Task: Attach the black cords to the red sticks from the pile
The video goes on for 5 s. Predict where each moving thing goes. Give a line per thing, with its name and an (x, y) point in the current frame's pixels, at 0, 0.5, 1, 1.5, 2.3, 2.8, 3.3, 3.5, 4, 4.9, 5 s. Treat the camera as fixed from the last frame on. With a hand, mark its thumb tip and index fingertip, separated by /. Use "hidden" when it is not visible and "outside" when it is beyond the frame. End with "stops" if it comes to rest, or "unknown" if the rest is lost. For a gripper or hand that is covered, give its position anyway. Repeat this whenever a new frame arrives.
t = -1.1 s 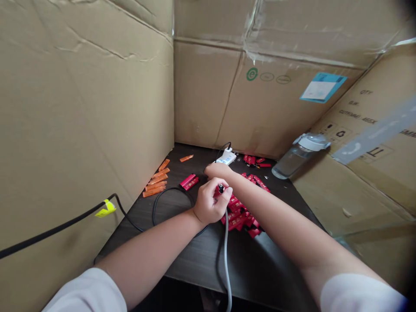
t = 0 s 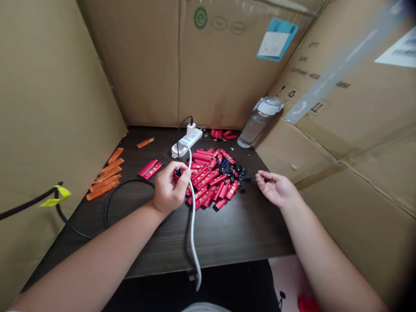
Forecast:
red lighter stick: (177, 174) (180, 173) (197, 178) (195, 178) (202, 183) (195, 182) (188, 177) (194, 180) (195, 195) (200, 196) (200, 197)
left hand: (189, 172)/(188, 173) (190, 171)/(190, 170) (204, 182)/(207, 176) (211, 182)/(206, 182) (207, 186)/(210, 184) (209, 182)/(204, 187) (197, 178)/(189, 189) (203, 182)/(195, 193) (201, 176)/(202, 198) (207, 178)/(207, 199) (206, 177)/(206, 198)
right hand: (260, 173)/(261, 173) (242, 194)/(240, 191) (218, 179)/(217, 181) (209, 184)/(203, 181) (211, 182)/(208, 179) (216, 178)/(211, 173) (218, 179)/(213, 169) (218, 174)/(214, 173) (218, 180)/(214, 173) (212, 183)/(209, 182) (212, 184)/(209, 182)

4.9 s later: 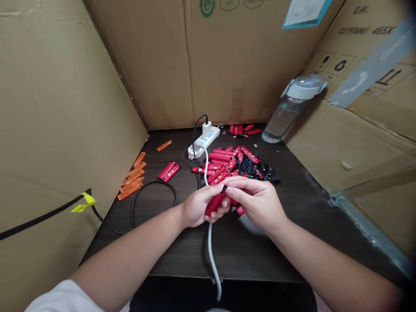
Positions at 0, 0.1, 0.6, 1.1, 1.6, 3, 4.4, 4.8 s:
red lighter stick: (216, 202) (215, 202) (213, 199) (194, 166) hidden (174, 176) stops
red lighter stick: hidden hidden hidden hidden hidden (201, 174) (207, 183) (205, 185)
left hand: (223, 182)/(223, 205) (221, 181)/(223, 204) (223, 180)/(223, 201) (200, 163)/(203, 167) (184, 173)/(184, 174) (207, 175)/(207, 169) (227, 184)/(224, 189) (228, 187)/(224, 188)
right hand: (227, 189)/(225, 187) (227, 189)/(224, 187) (226, 191)/(218, 190) (240, 175)/(236, 171) (234, 180)/(226, 176) (252, 158)/(249, 155) (239, 179)/(237, 171) (237, 187)/(237, 187)

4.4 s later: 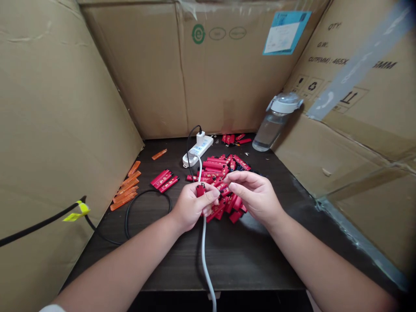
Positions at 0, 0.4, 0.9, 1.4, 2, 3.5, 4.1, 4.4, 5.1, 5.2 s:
red lighter stick: (200, 191) (199, 193) (204, 197) (207, 203) (198, 192) (214, 194) (215, 196) (215, 197) (196, 180) (195, 181)
small black corded part: hidden (224, 194) (227, 208) (230, 217) (220, 196) (220, 190) (221, 190) (222, 192) hidden hidden
left hand: (220, 191)/(216, 196) (220, 194)/(217, 195) (226, 206)/(222, 208) (230, 216)/(224, 216) (219, 192)/(214, 194) (219, 196)/(224, 183) (226, 200)/(228, 186) (226, 201)/(229, 187) (204, 181)/(202, 179) (203, 180)/(201, 178)
right hand: (230, 186)/(229, 179) (228, 194)/(229, 194) (232, 209)/(237, 210) (237, 222)/(243, 221) (222, 198)/(221, 194) (221, 195)/(220, 194) (223, 195)/(224, 196) (223, 195)/(224, 197) (262, 168)/(258, 171) (259, 173)/(253, 173)

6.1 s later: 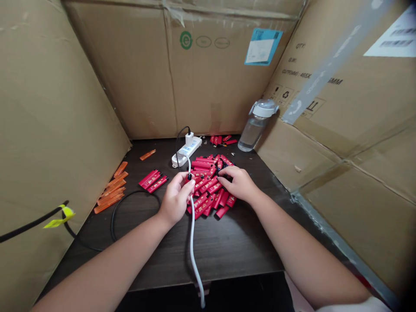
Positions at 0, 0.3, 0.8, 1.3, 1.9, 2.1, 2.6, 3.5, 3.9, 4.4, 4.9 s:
right hand: (220, 178)/(217, 177) (219, 179)/(215, 177) (231, 166)/(232, 160) (243, 166)/(242, 162) (250, 158)/(248, 162) (251, 172)/(252, 175) (252, 179)/(250, 180) (251, 178)/(244, 178) (249, 171)/(242, 168) (246, 171)/(237, 170) (241, 173)/(236, 172)

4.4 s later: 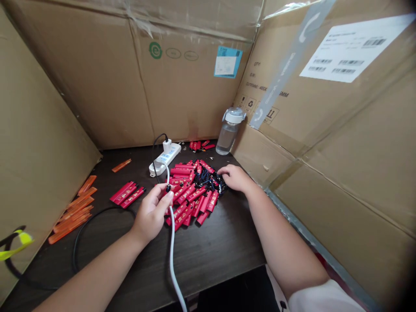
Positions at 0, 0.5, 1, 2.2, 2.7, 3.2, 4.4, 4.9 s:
red lighter stick: (165, 192) (166, 193) (167, 193) (173, 205) (176, 209) (177, 199) (173, 201) (173, 202)
left hand: (174, 192)/(174, 190) (174, 193)/(175, 190) (176, 193)/(176, 192) (187, 203)/(189, 198) (182, 206)/(188, 202) (183, 202)/(185, 192) (178, 201)/(182, 196) (184, 201)/(184, 202)
right hand: (224, 174)/(216, 174) (219, 177)/(215, 176) (214, 175)/(213, 178) (184, 198)/(189, 204) (180, 201)/(183, 206) (190, 194)/(189, 193) (187, 193)/(188, 195) (189, 198)/(184, 195)

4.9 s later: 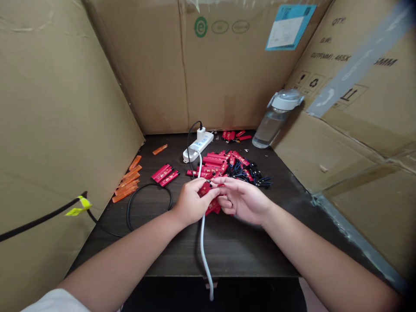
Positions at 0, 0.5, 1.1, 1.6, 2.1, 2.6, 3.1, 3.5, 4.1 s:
small black corded part: (212, 184) (225, 190) (217, 189) (218, 191) (217, 189) (218, 188) (217, 186) (217, 187) hidden
left hand: (218, 189)/(216, 189) (216, 185)/(215, 187) (214, 191)/(216, 191) (212, 195)/(212, 197) (213, 192)/(213, 195) (214, 192)/(217, 196) (213, 193)/(213, 201) (213, 194)/(213, 200) (223, 189)/(220, 185)
right hand: (224, 186)/(218, 183) (224, 195)/(220, 186) (219, 192)/(216, 190) (214, 199)/(208, 187) (216, 195)/(207, 187) (216, 194)/(209, 190) (216, 188)/(219, 200) (212, 195)/(212, 198) (216, 198)/(210, 200)

